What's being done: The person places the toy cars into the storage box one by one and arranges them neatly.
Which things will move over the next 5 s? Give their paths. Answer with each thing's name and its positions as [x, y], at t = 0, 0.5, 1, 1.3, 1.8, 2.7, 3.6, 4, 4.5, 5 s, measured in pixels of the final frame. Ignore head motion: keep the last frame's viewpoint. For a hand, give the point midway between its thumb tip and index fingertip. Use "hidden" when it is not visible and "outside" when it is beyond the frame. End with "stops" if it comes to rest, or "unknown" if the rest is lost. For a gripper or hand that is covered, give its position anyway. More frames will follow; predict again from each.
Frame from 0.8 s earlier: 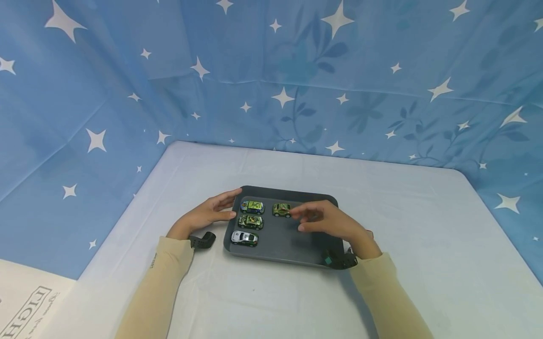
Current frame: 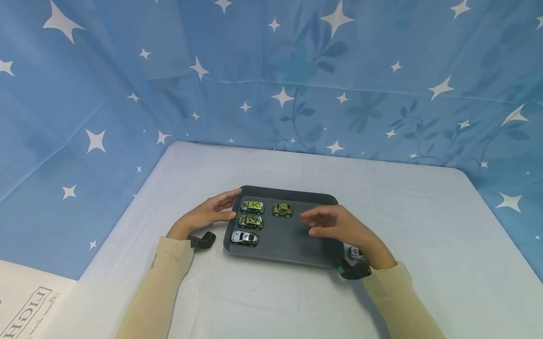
right hand: [311, 225] [318, 227] [326, 229] [332, 230] [342, 227] [363, 225] [366, 230] [364, 234] [364, 237] [369, 235]

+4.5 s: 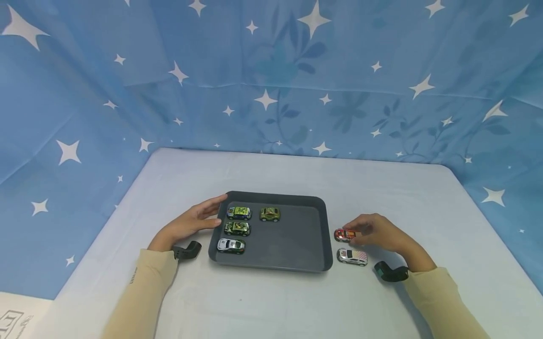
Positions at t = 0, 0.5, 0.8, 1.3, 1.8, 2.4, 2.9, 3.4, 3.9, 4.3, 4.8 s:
red toy car: [348, 235] [353, 234] [355, 233] [348, 232] [335, 230] [321, 229] [310, 229] [299, 232] [290, 232] [284, 230] [279, 226]
right hand: [351, 239] [357, 237] [359, 235] [353, 235] [340, 233] [326, 232] [316, 232] [304, 234] [295, 234] [289, 232] [283, 227]

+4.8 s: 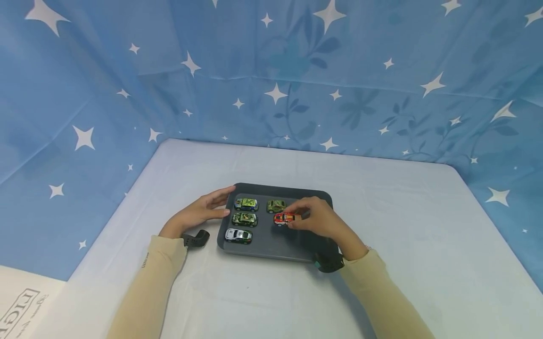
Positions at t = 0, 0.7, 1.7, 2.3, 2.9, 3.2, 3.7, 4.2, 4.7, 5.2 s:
right hand: [291, 220] [285, 220] [283, 223] [284, 220] [292, 223] [299, 225] [307, 228] [317, 231] [328, 235] [339, 243]

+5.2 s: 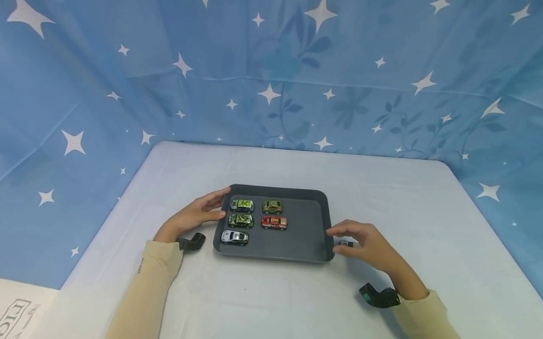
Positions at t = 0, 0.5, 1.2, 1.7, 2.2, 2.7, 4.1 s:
white and pink toy car: [351, 247] [351, 247] [353, 247] [352, 247] [353, 244] [354, 243] [324, 241]
right hand: [335, 242] [346, 244] [355, 246] [357, 250] [358, 248] [359, 246] [327, 244]

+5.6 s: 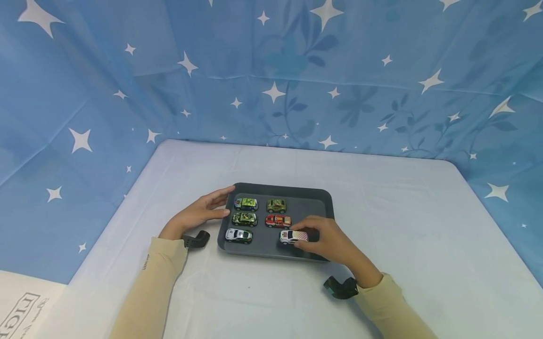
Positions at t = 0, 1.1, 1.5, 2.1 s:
white and pink toy car: [294, 237] [283, 237] [279, 237] [275, 237]
right hand: [298, 239] [286, 238] [282, 238] [279, 241]

